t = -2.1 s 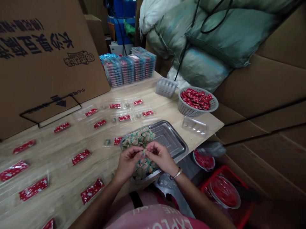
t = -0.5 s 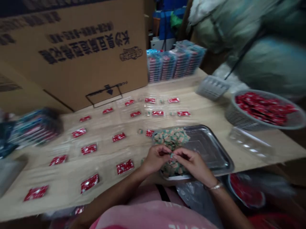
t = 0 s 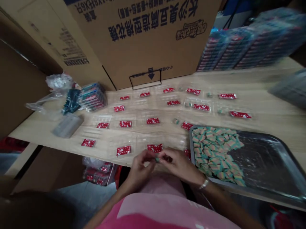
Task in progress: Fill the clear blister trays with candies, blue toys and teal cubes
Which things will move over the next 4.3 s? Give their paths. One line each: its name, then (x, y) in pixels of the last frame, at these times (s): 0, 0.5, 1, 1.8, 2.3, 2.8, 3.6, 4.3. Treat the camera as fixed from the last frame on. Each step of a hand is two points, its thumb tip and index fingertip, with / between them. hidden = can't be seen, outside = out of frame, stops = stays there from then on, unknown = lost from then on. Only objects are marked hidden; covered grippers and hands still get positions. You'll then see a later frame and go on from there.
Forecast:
stack of tan and teal sachets: (157, 159) (139, 150) (140, 149) (142, 147) stops
stack of tan and teal sachets: hidden hidden hidden (213, 149) (228, 148) (231, 154) (220, 154) (217, 149)
left hand: (154, 159)/(154, 155) (136, 153)/(139, 150) (145, 150)/(147, 148) (210, 150)/(210, 153) (227, 153)/(222, 147) (232, 158)/(227, 151) (223, 158)/(216, 153) (222, 153)/(215, 148)
right hand: (160, 158)/(158, 160) (142, 148)/(140, 148) (198, 147)/(193, 147) (240, 143)/(239, 141) (237, 152)/(235, 151) (233, 155)/(230, 153) (230, 146)/(225, 146) (230, 148)/(228, 149)

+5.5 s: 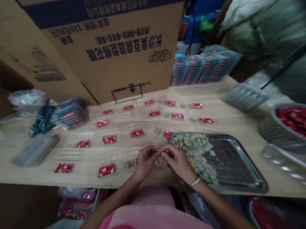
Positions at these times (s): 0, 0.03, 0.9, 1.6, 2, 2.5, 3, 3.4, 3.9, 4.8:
stack of tan and teal sachets: (159, 151) (157, 150) (123, 136) (128, 134) stops
stack of tan and teal sachets: hidden hidden hidden hidden hidden (196, 146) (200, 154) (201, 157) (199, 159) (197, 156)
left hand: (162, 153)/(160, 150) (159, 152)/(157, 149) (121, 137)/(125, 135) (153, 133)/(153, 133) (189, 139)/(190, 140) (200, 148)/(197, 145) (198, 151)/(195, 150) (204, 159)/(203, 157) (200, 159)/(196, 154) (201, 158)/(195, 152)
right hand: (163, 153)/(161, 151) (160, 153)/(158, 150) (126, 134)/(124, 135) (191, 139)/(192, 140) (205, 151)/(208, 152) (212, 154)/(208, 153) (204, 156)/(202, 155) (201, 157)/(198, 156) (216, 150)/(214, 149) (216, 158)/(218, 161)

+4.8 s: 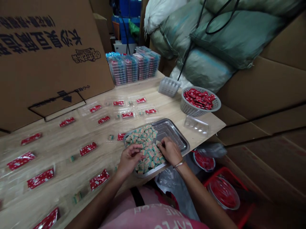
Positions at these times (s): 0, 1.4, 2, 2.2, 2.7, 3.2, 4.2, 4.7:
stack of tan and teal sachets: (142, 152) (125, 155) (100, 161) (84, 170) (91, 128) (92, 125) stops
left hand: (145, 153)/(142, 148) (125, 158)/(124, 153) (103, 166)/(97, 155) (85, 172)/(80, 163) (52, 176)/(46, 171) (66, 170)/(63, 164) (150, 143)/(153, 142) (148, 146)/(146, 143)
right hand: (160, 144)/(162, 145) (129, 154)/(122, 154) (105, 163)/(97, 164) (87, 172)/(82, 176) (91, 128)/(90, 131) (94, 123)/(94, 124) (157, 143)/(158, 143) (150, 147)/(151, 148)

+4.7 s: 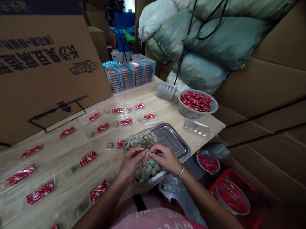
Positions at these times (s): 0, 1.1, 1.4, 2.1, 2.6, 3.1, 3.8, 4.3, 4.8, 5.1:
stack of tan and teal sachets: (147, 153) (143, 157) (146, 155) (145, 157) (142, 153) (141, 153) (143, 158) (143, 154) (141, 155) (141, 157)
left hand: (147, 153)/(145, 150) (146, 158)/(143, 157) (147, 157)/(145, 155) (144, 155)/(140, 154) (140, 154)/(138, 153) (139, 153)/(136, 151) (144, 159)/(143, 156) (145, 158)/(142, 155) (141, 157)/(137, 155) (143, 160)/(141, 158)
right hand: (149, 154)/(150, 155) (156, 144)/(157, 144) (148, 156)/(148, 157) (148, 156)/(149, 159) (142, 154)/(144, 154) (142, 157)/(143, 154) (145, 156)/(143, 157) (146, 156)/(140, 155) (143, 156)/(144, 159) (147, 162)/(145, 165)

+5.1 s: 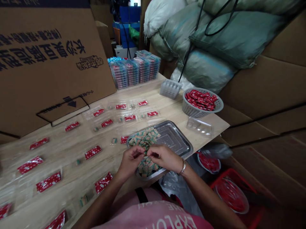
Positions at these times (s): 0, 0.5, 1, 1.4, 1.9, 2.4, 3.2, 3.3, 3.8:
stack of tan and teal sachets: (145, 153) (143, 157) (136, 152) (136, 155) (144, 152) (143, 151) (137, 153) (137, 157) (104, 169)
left hand: (147, 155)/(144, 153) (147, 159)/(145, 153) (137, 156)/(134, 153) (138, 156)/(135, 153) (143, 155)/(144, 151) (142, 155)/(142, 150) (140, 155)/(137, 150) (140, 156)/(138, 153) (110, 170)/(104, 162)
right hand: (150, 157)/(148, 160) (147, 157)/(146, 158) (137, 164)/(138, 164) (141, 160)/(140, 163) (145, 154)/(146, 155) (143, 155)/(145, 155) (148, 150)/(149, 150) (141, 157)/(142, 157) (112, 170)/(108, 174)

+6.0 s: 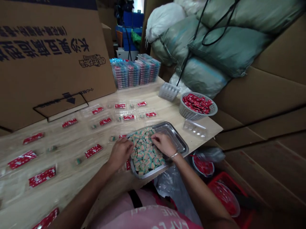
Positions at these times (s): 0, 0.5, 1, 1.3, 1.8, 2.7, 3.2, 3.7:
stack of tan and teal sachets: hidden hidden (141, 139) (139, 140) (144, 143) (138, 153) (135, 152) (129, 156)
left hand: (132, 144)/(132, 147) (141, 139)/(142, 142) (144, 140)/(144, 139) (140, 141)/(141, 139) (142, 144)/(143, 142) (141, 155)/(140, 149) (138, 154)/(137, 151) (130, 158)/(130, 154)
right hand: (154, 140)/(151, 140) (160, 136)/(159, 137) (157, 133)/(155, 132) (150, 140)/(147, 141) (148, 144)/(146, 145) (153, 133)/(152, 133) (149, 143)/(148, 144) (131, 156)/(131, 159)

